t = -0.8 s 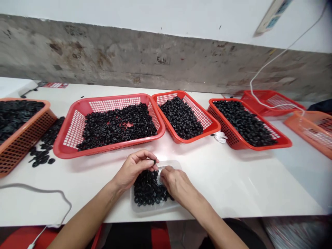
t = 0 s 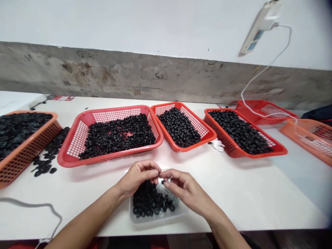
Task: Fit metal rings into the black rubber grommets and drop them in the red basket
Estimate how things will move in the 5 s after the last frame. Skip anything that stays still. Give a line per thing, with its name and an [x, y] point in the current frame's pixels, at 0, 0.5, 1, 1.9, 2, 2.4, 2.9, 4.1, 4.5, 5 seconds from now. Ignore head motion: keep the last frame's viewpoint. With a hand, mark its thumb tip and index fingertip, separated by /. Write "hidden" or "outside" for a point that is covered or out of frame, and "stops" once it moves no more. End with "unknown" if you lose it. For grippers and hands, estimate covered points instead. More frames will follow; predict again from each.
black rubber grommet: [158, 174] [161, 178] [162, 179] [164, 182] [165, 183] [162, 177] [162, 178] [163, 181] [166, 182] [164, 185]
left hand: [161, 171]/[160, 171] [163, 178]/[164, 182] [162, 179]/[164, 182] [165, 185]/[165, 173] [165, 186]/[165, 173] [163, 178]/[160, 169] [163, 181]/[165, 182] [167, 184]/[171, 182] [164, 180]/[166, 193] [165, 186]/[172, 184]
right hand: [164, 182]/[159, 177] [170, 183]/[161, 170] [169, 181]/[157, 174] [167, 184]/[165, 180] [167, 186]/[166, 182] [165, 180]/[162, 172] [161, 182]/[160, 170] [163, 183]/[161, 174] stops

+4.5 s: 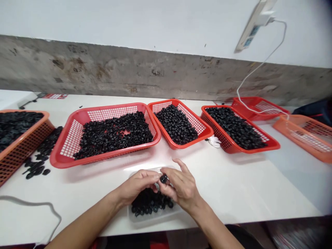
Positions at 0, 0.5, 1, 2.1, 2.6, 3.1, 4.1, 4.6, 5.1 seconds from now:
black rubber grommet: [163, 179] [162, 182] [160, 181] [159, 178] [159, 176] [161, 177] [160, 174] stops
left hand: [161, 177]/[164, 190] [163, 184]/[169, 181] [162, 180]/[161, 183] [161, 180]/[167, 176] [160, 177]/[162, 177] [162, 178]/[164, 180] [161, 175]/[165, 173] stops
right hand: [163, 179]/[159, 173] [160, 184]/[158, 173] [157, 181]/[156, 167] [158, 180]/[157, 169] [159, 181]/[154, 167] [163, 177]/[157, 174] [166, 174]/[159, 173] [166, 172]/[159, 170] [164, 172]/[158, 171]

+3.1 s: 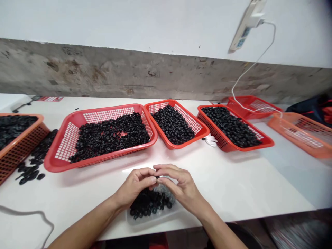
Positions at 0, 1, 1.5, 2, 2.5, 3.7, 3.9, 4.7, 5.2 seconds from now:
left hand: [158, 179]/[160, 180] [157, 176]/[161, 174] [157, 175]/[161, 173] [158, 175]/[162, 172] [157, 175]/[160, 174] [160, 179]/[165, 182] [159, 179]/[164, 182] [159, 178]/[164, 182] [159, 180]/[158, 174]
right hand: [160, 178]/[153, 175] [162, 175]/[155, 174] [162, 172]/[155, 171] [160, 172]/[155, 172] [157, 179]/[156, 167] [158, 180]/[155, 170] [156, 181]/[153, 170] [156, 181]/[153, 168] [157, 179]/[156, 167]

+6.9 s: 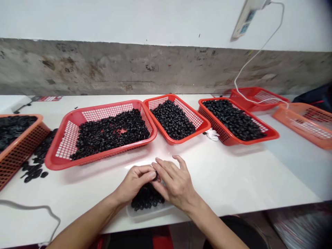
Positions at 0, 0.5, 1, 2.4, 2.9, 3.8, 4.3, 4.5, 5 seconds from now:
left hand: [157, 174]/[159, 182] [159, 175]/[166, 179] [160, 176]/[165, 176] [160, 176]/[164, 177] [161, 178]/[167, 177] [157, 175]/[160, 178] [155, 171]/[158, 174] [156, 172]/[159, 175] [159, 176]/[165, 174]
right hand: [153, 178]/[152, 165] [156, 178]/[155, 166] [157, 178]/[155, 169] [157, 177]/[156, 168] [159, 178]/[159, 175] [159, 175]/[152, 170] [151, 181]/[151, 165] [151, 177]/[152, 165] [157, 175]/[157, 170]

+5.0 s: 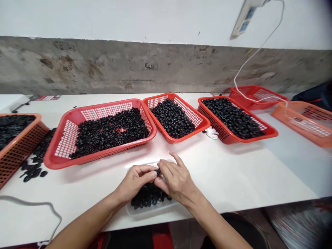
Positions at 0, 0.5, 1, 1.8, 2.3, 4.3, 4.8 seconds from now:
left hand: [158, 174]/[164, 172] [157, 172]/[164, 170] [154, 172]/[158, 168] [140, 153]/[142, 156] [146, 150]/[148, 147] [150, 159]/[151, 159] [142, 156]/[141, 162]
right hand: [157, 173]/[156, 168] [154, 175]/[152, 172] [162, 177]/[159, 172] [178, 151]/[180, 162] [176, 155]/[179, 164] unknown

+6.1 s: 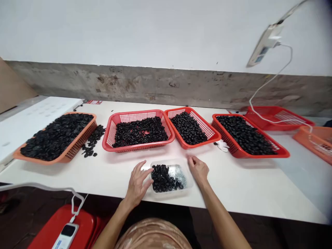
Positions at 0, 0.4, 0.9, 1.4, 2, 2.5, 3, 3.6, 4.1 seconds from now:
black rubber grommet: hidden hidden hidden hidden [161, 170] [165, 170] [167, 167] [166, 168] [168, 170]
left hand: [151, 179]/[153, 168] [150, 167]/[152, 169] [147, 168]/[151, 169] [154, 169]/[157, 167] [160, 172]/[163, 170] [167, 169]/[168, 171] [167, 169]/[169, 169] [167, 167]/[168, 170] [170, 168]/[172, 170]
right hand: [190, 157]/[189, 161] [190, 157]/[189, 163] [191, 159]/[189, 162] [173, 171]/[169, 175] [171, 170]/[167, 170] [169, 170]/[168, 171] [172, 170]/[169, 168] [179, 172]/[173, 166] [176, 171]/[172, 168]

